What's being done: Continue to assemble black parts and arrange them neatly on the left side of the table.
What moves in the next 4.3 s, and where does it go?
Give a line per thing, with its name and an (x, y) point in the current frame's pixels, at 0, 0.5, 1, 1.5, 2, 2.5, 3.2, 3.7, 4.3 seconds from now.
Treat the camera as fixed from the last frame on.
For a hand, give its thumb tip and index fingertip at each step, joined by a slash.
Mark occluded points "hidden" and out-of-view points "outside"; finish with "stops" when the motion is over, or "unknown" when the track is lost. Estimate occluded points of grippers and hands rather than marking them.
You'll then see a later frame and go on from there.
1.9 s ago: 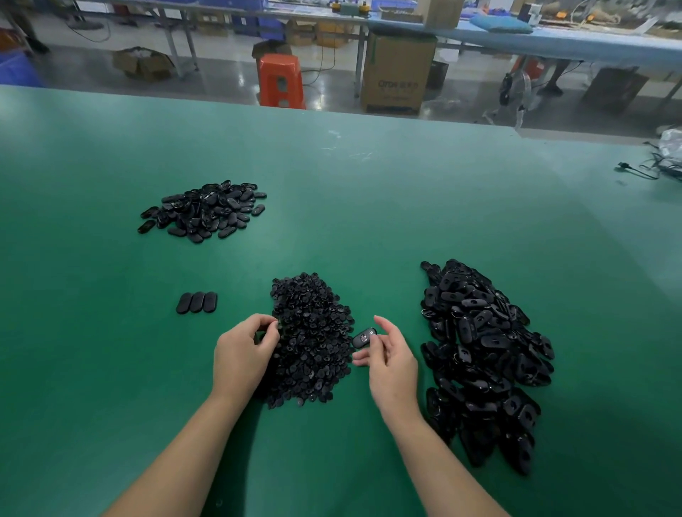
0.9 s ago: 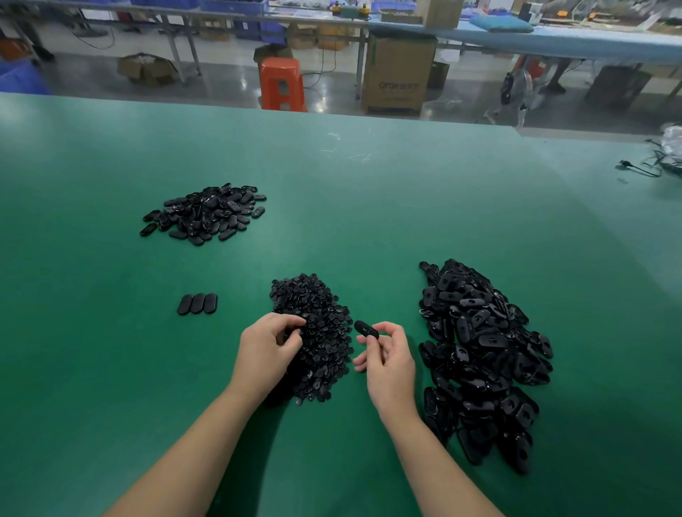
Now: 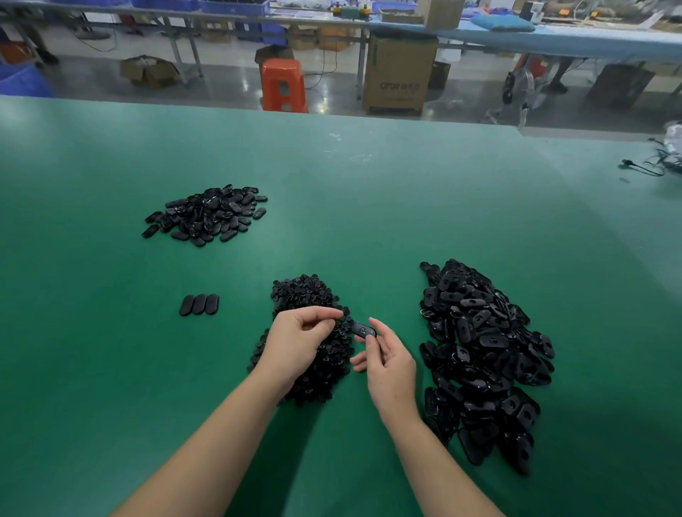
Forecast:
black oval plastic shell: (363, 330) (366, 331) (369, 333) (367, 335) (369, 337) (369, 337) (366, 339) (302, 298) (228, 309)
left hand: (330, 321)/(342, 317) (349, 329)/(355, 329) (356, 330)/(363, 332) (359, 338)/(359, 333) (357, 337)/(364, 340) (359, 336)/(365, 341) (354, 337)/(362, 343) (303, 303)/(304, 302) (217, 317)/(221, 315)
right hand: (369, 339)/(369, 320) (369, 340)/(364, 327) (368, 341)/(361, 328) (365, 340)/(361, 336) (368, 341)/(364, 337) (369, 340)/(363, 335) (364, 342)/(362, 338) (368, 338)/(363, 332) (365, 340)/(356, 344)

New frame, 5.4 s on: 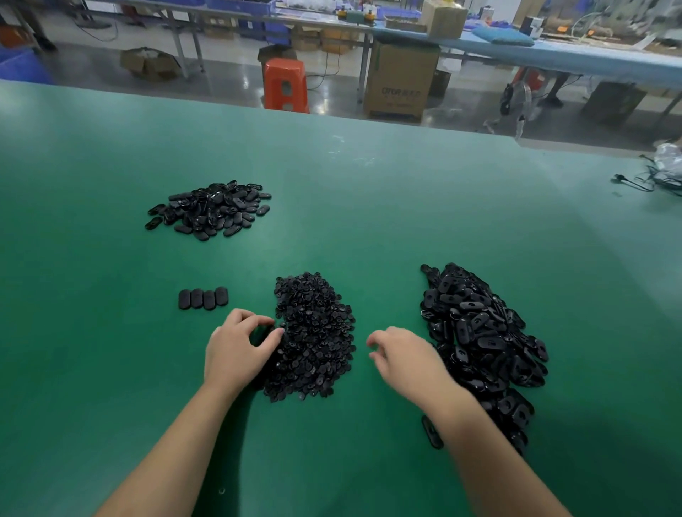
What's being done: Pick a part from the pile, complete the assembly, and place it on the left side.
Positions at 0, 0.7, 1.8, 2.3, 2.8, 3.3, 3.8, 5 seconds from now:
black oval plastic shell: hidden hidden (379, 310) (365, 322) (362, 325) (361, 324) (376, 326) (365, 324)
left hand: (280, 328)/(274, 325) (277, 328)/(276, 330) (263, 320)/(265, 327) (263, 319)/(265, 326) (262, 319)/(271, 309) (316, 316)/(317, 307) (321, 313)/(331, 307) (349, 323)/(354, 326)
right hand: (370, 346)/(366, 338) (421, 351)/(432, 341) (384, 305)/(382, 304) (368, 327)/(366, 317) (365, 332)/(363, 317) (364, 330)/(365, 313) (364, 328)/(371, 324) (368, 330)/(364, 323)

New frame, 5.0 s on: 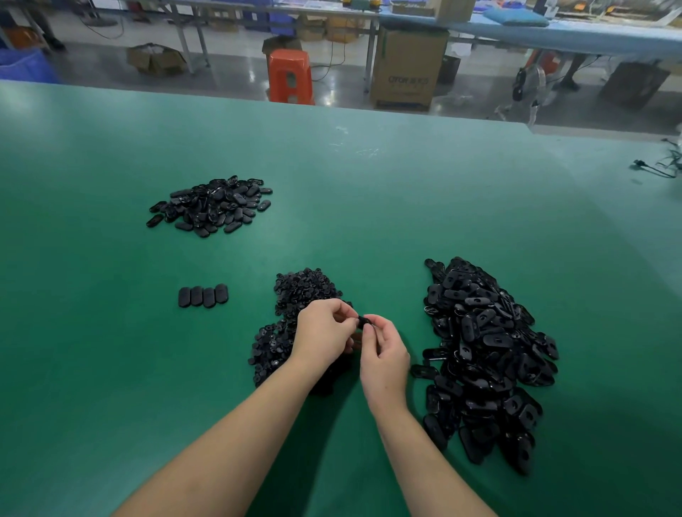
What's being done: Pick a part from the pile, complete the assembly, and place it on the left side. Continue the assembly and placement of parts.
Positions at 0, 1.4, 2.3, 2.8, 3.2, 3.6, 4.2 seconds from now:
black oval plastic shell: (364, 322) (369, 326) (369, 326) (367, 327) (361, 327) (315, 295) (234, 296)
left hand: (349, 320)/(353, 323) (357, 323)/(363, 326) (360, 324)/(361, 328) (354, 324)/(361, 329) (355, 325)/(356, 316) (314, 302)/(306, 296) (238, 304)/(240, 299)
right hand: (369, 328)/(364, 320) (371, 327)/(363, 322) (370, 329)/(363, 322) (366, 327)/(362, 325) (370, 329)/(361, 323) (367, 327)/(362, 319) (361, 328)/(352, 329)

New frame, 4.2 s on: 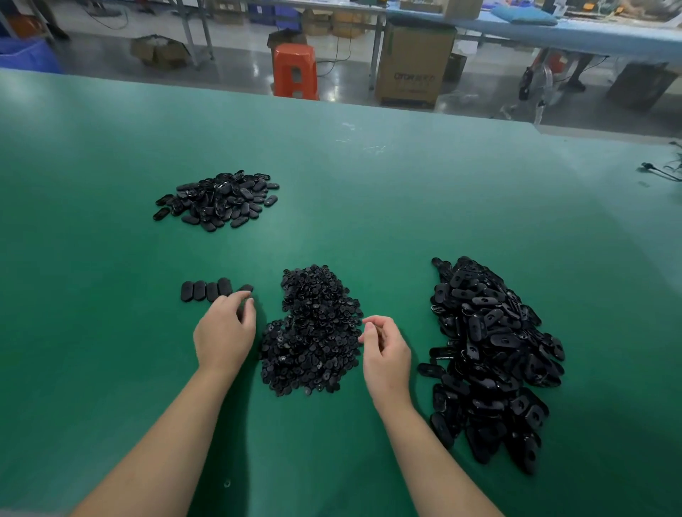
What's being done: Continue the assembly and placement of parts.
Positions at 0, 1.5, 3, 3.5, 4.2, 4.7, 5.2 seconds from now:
black oval plastic shell: hidden (410, 350) (363, 298) (368, 289) (371, 291) (363, 306) (384, 299)
left hand: (246, 299)/(248, 294) (250, 303)/(254, 310) (350, 291)/(354, 304) (346, 296)/(351, 289) (355, 295)/(356, 290) (354, 296)/(355, 292) (359, 300)/(358, 298)
right hand: (369, 325)/(360, 326) (409, 349)/(399, 340) (353, 303)/(358, 299) (371, 291)/(367, 282) (384, 293)/(381, 277) (366, 312)/(371, 301) (379, 303)/(378, 299)

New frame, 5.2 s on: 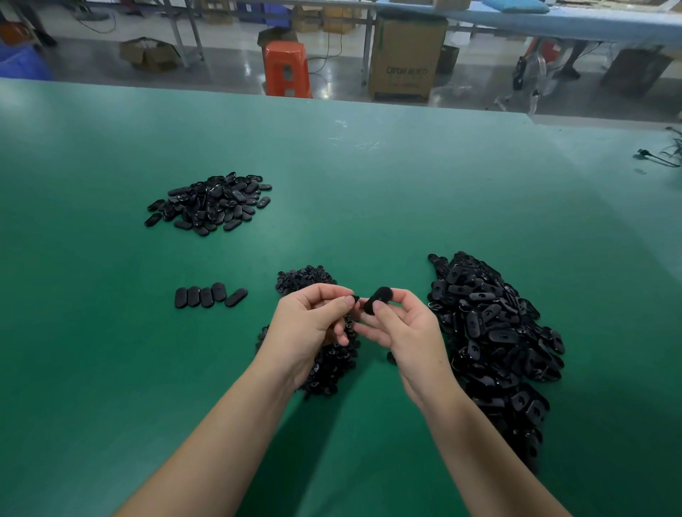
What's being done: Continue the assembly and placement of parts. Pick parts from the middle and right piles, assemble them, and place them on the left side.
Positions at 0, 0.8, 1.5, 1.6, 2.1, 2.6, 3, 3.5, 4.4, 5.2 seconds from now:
black oval plastic shell: (220, 292) (220, 292) (220, 292) (220, 292) (220, 292) (220, 292) (220, 292) (220, 292) (214, 288) (206, 287)
black oval plastic shell: (237, 297) (237, 297) (237, 297) (237, 297) (237, 297) (237, 297) (237, 297) (237, 297) (232, 289) (215, 291)
black oval plastic shell: (378, 300) (364, 308) (362, 308) (359, 309) (358, 319) (364, 324) (368, 321) (345, 324) (245, 293) (227, 293)
black oval plastic shell: (391, 358) (391, 358) (391, 358) (391, 358) hidden hidden hidden hidden (396, 359) (379, 335)
black oval plastic shell: (194, 296) (194, 296) (194, 296) (194, 296) (194, 296) (194, 296) (194, 296) (194, 296) (188, 296) (178, 299)
black oval plastic shell: (207, 297) (207, 297) (207, 297) (207, 297) (207, 297) (207, 297) (207, 297) (207, 297) (200, 293) (191, 299)
left hand: (353, 302)/(352, 299) (352, 306)/(361, 306) (355, 307)/(357, 304) (357, 310)/(357, 296) (354, 320)/(360, 317) (357, 326)/(354, 328) (355, 320)/(357, 322) (341, 333)/(347, 315) (250, 303)/(247, 299) (281, 312)/(272, 325)
right hand: (374, 304)/(372, 299) (365, 317)/(355, 306) (365, 315)/(355, 313) (364, 319)/(357, 314) (367, 320)/(358, 328) (363, 327)/(356, 333) (367, 321)/(365, 328) (359, 316)/(351, 328) (395, 357)/(402, 340) (377, 338)/(382, 322)

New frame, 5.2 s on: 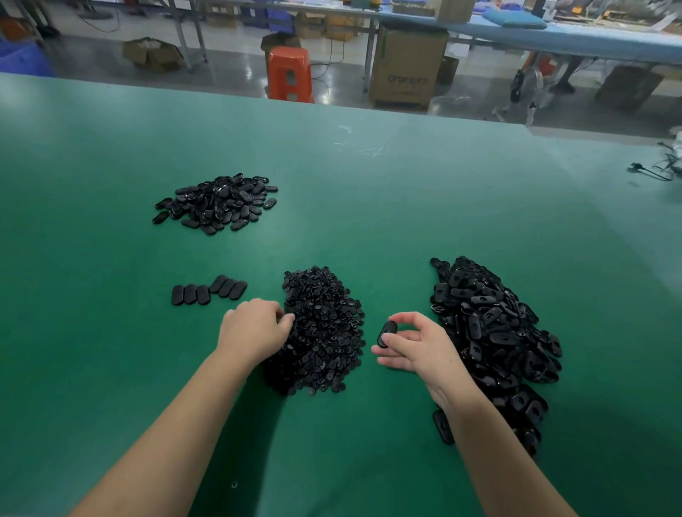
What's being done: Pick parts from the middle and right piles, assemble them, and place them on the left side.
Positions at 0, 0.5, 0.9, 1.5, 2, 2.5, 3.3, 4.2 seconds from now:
black oval plastic shell: (387, 334) (385, 343) (385, 343) (376, 335) (378, 319) (379, 313) stops
small black button insert: hidden hidden (288, 319) (329, 306) (346, 307) (352, 309) (363, 305) hidden
left hand: (288, 311)/(278, 323) (274, 324)/(282, 315) (278, 317)/(286, 319) (324, 312)/(328, 307) (343, 312)/(345, 306) (345, 311)/(345, 309) (362, 311)/(361, 308) (370, 318)/(374, 316)
right hand: (383, 337)/(388, 322) (384, 337)/(391, 336) (386, 337)/(390, 334) (380, 327)/(376, 327) (388, 314)/(382, 314) (389, 315)/(385, 311) (373, 324)/(376, 319) (380, 317)/(378, 317)

